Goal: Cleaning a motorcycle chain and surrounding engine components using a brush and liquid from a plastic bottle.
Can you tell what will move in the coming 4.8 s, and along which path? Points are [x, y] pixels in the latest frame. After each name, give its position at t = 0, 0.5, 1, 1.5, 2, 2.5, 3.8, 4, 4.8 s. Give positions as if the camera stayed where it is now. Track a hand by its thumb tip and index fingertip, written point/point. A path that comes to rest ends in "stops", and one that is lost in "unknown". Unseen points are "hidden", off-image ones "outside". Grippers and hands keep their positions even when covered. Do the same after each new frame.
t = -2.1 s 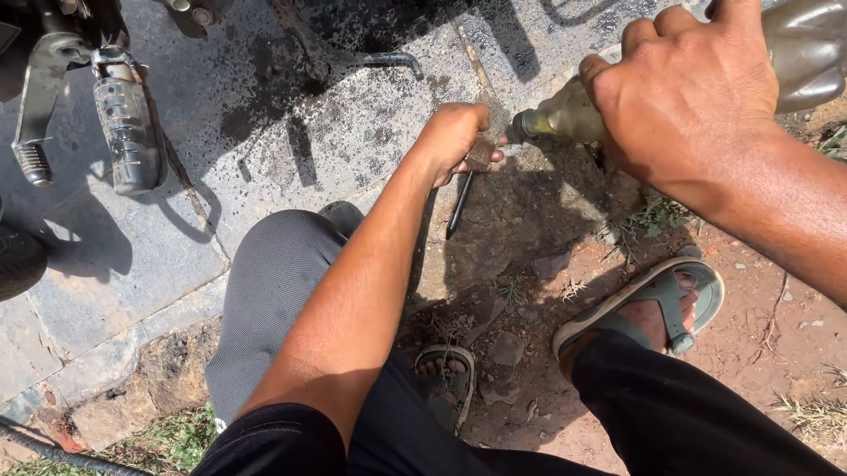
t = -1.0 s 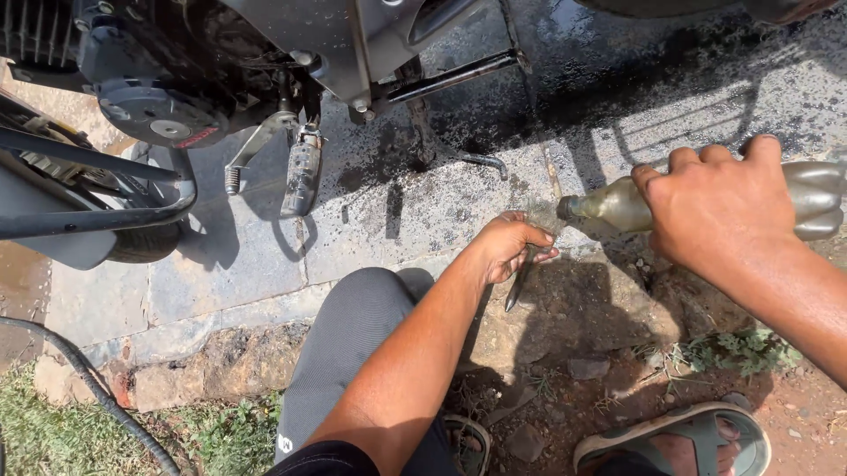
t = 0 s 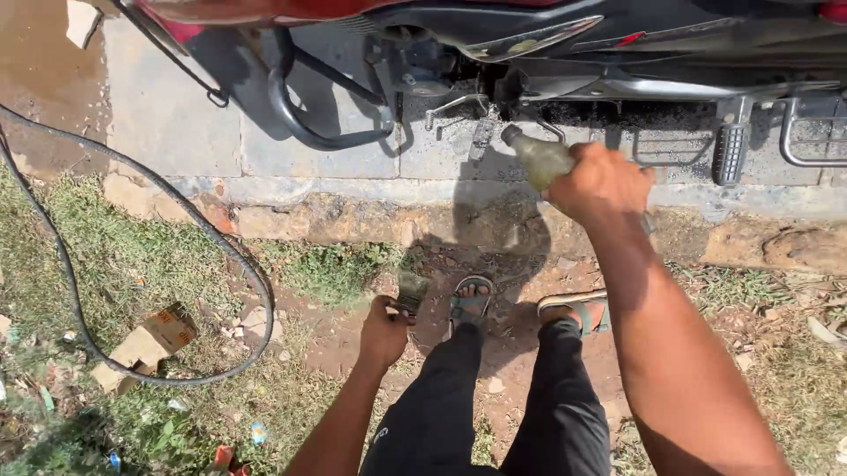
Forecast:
plastic bottle with black cap: [569, 176] [500, 148] [493, 174] [427, 294] [604, 423] [686, 408] [680, 407] [664, 402] [684, 434]
paintbrush with black handle: [405, 301] [347, 334] [344, 336] [457, 317] [666, 389] [752, 413] [763, 427] [763, 427] [798, 449]
left hand: [403, 313]/[397, 305] [349, 349]/[342, 341] [349, 343]/[348, 338] [437, 313]/[443, 297] [618, 471]/[609, 399] [673, 447]/[673, 389] [667, 435]/[682, 386] [652, 425]/[669, 381] [672, 471]/[673, 410]
right hand: [554, 184]/[579, 161] [488, 150]/[523, 128] [483, 179]/[522, 163] [432, 329]/[456, 276] [645, 389]/[632, 373] [733, 419]/[734, 406] [749, 432]/[751, 411] [749, 432]/[744, 414] [766, 461]/[814, 435]

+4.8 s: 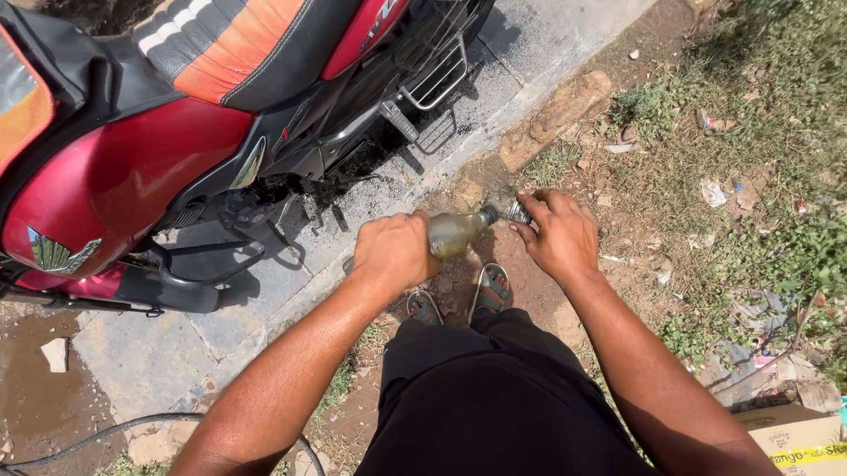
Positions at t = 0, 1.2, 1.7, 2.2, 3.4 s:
plastic bottle with black cap: [426, 239] [251, 343] [256, 347] [313, 310] [325, 311]
paintbrush with black handle: [520, 212] hidden [643, 444] hidden hidden
left hand: [431, 262]/[417, 231] [286, 342]/[255, 330] [291, 345]/[256, 332] [345, 322]/[310, 300] [355, 318]/[318, 298]

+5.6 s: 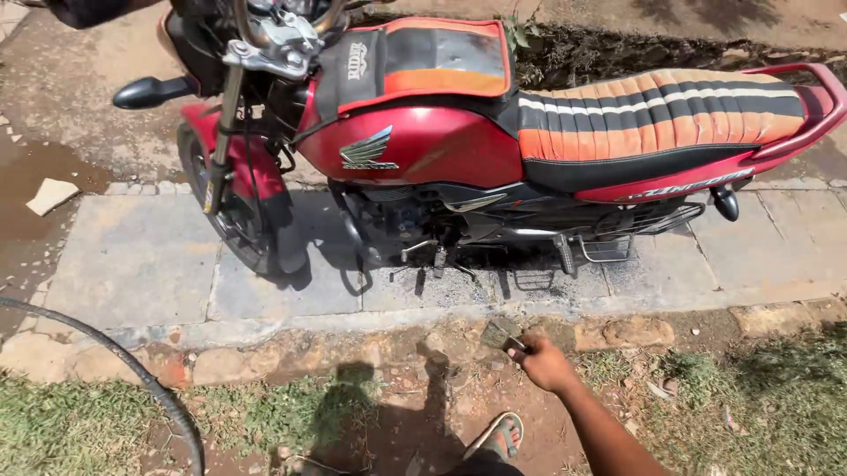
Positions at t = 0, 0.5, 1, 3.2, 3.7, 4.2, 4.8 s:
plastic bottle with black cap: hidden [223, 394] [223, 359] outside outside outside outside
paintbrush with black handle: [507, 341] [429, 247] [377, 185] hidden [18, 120] outside outside

